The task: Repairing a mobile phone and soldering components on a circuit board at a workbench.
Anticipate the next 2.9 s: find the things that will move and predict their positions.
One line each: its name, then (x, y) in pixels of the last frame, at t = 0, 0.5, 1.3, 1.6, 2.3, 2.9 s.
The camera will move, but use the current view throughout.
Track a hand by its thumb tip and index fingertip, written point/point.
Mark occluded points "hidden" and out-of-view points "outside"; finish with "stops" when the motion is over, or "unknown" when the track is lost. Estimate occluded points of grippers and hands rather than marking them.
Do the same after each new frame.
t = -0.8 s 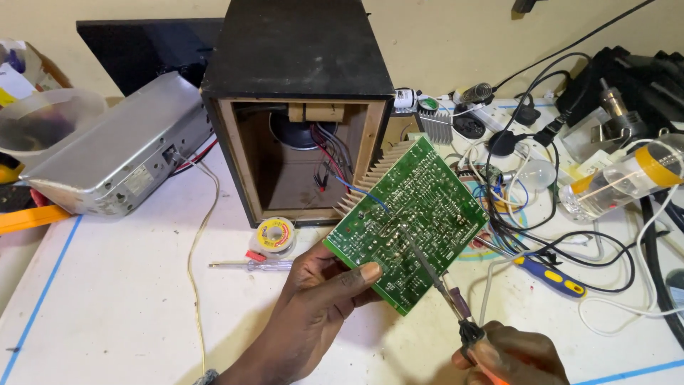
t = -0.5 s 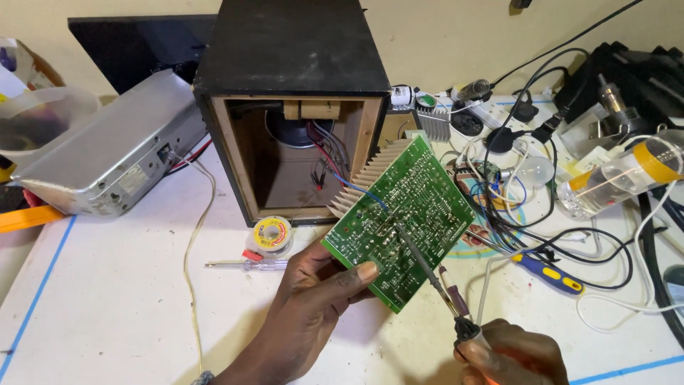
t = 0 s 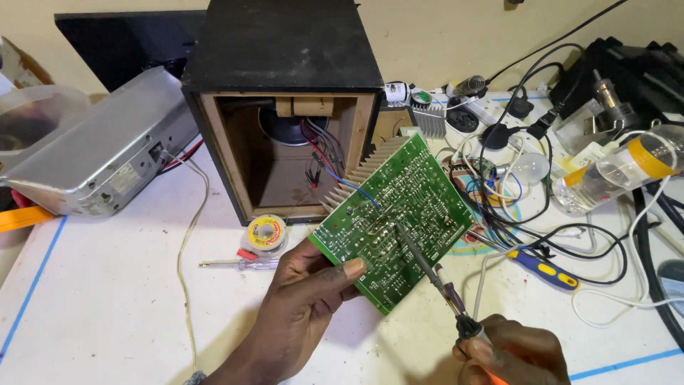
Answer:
green circuit board with heat sink: (391, 222) (383, 230) (379, 254) (376, 256) (369, 251) (366, 246)
soldering iron with orange-lit handle: (467, 325) (474, 313) (485, 317) (478, 323) (490, 316) (474, 315)
left hand: (359, 267)/(367, 236) (344, 264)/(355, 231) (331, 273)/(349, 241) (326, 268)/(343, 241) (334, 265)/(339, 250) (337, 268)/(348, 237)
right hand: (471, 344)/(461, 365) (500, 355)/(492, 325) (514, 350)/(509, 318) (508, 357)/(495, 330) (519, 350)/(522, 308) (495, 340)/(487, 321)

